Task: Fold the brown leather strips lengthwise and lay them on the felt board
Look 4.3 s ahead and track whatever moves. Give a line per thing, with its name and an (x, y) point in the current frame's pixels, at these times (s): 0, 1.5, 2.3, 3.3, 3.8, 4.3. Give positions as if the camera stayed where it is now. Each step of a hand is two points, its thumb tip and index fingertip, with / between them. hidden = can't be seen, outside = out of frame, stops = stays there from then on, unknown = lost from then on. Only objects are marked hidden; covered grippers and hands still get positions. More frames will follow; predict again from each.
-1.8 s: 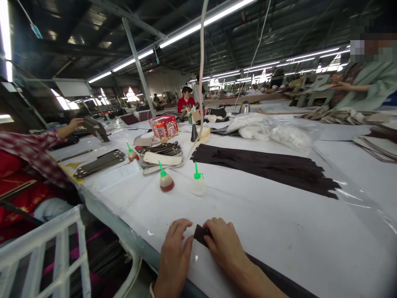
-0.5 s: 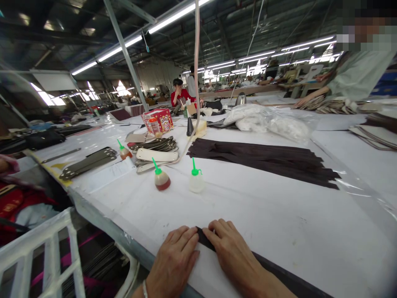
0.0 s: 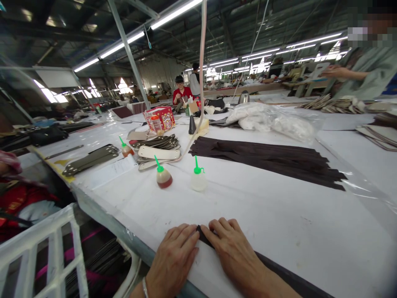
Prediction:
brown leather strip: (270, 266) (212, 241) (216, 243) (244, 258) (275, 275) (298, 288)
left hand: (194, 246)/(202, 233) (191, 241)/(209, 232) (199, 240)/(215, 231) (196, 241)/(220, 237) (253, 268)/(275, 260) (260, 281)/(282, 269)
right hand: (212, 240)/(201, 230) (223, 238)/(218, 243) (230, 248)/(226, 250) (273, 272)/(262, 269) (286, 280)/(284, 284) outside

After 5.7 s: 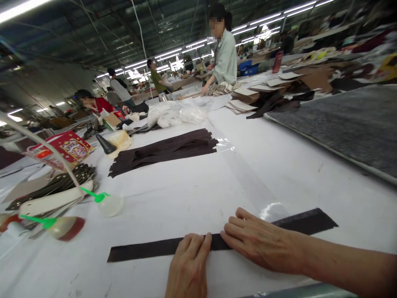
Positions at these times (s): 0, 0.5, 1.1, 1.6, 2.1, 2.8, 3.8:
brown leather strip: (217, 242) (225, 241) (204, 246) (211, 245) (211, 245) (222, 248) (217, 248)
left hand: (197, 258)/(212, 234) (198, 254)/(220, 233) (235, 251)/(251, 233) (245, 251)/(262, 231) (250, 250)/(271, 234) (267, 249)/(283, 237) (271, 253)/(297, 244)
right hand: (234, 239)/(234, 246) (260, 240)/(251, 241) (282, 241)/(270, 238) (299, 243)/(283, 236) (311, 245)/(290, 235) (322, 241)/(303, 236) (308, 248)/(300, 239)

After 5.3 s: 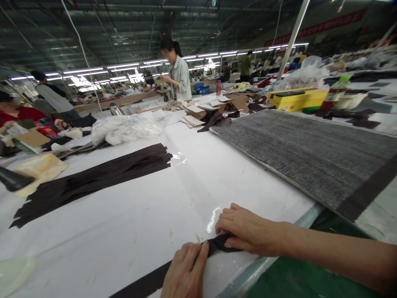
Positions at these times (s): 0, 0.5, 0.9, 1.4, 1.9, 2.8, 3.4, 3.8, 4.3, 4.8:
brown leather strip: (152, 281) (156, 278) (162, 274) (167, 271) (168, 270) (176, 265) (183, 260) (187, 256) stops
left hand: (195, 263)/(208, 243) (200, 258)/(212, 237) (200, 254)/(215, 235) (201, 253)/(214, 234) (203, 255)/(216, 236) (211, 249)/(219, 237) (214, 240)/(229, 228) (220, 239)/(231, 229) (223, 238)/(236, 221) (229, 236)/(238, 224)
right hand: (229, 244)/(220, 236) (231, 224)/(227, 228) (235, 217)/(231, 225) (237, 217)/(232, 224) (236, 216)/(231, 223) (249, 215)/(241, 218) (256, 213)/(246, 214) (258, 206)/(245, 207) (259, 216)/(244, 211) (259, 216)/(247, 215)

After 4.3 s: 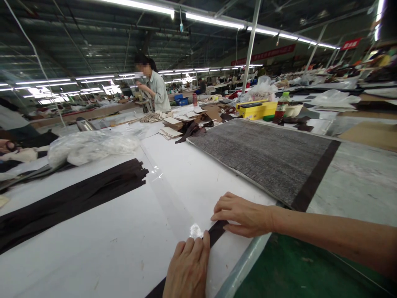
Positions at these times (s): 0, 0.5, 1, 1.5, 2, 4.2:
brown leather strip: (158, 291) (160, 291) (160, 293) outside outside (97, 200)
left hand: (198, 257)/(209, 234) (203, 253)/(212, 237) (203, 255)/(211, 235) (187, 268)/(197, 247) (186, 282)/(194, 250) outside
right hand: (228, 225)/(215, 224) (229, 225)/(218, 226) (225, 216)/(213, 211) (220, 241)/(200, 236) (221, 250)/(197, 241) unknown

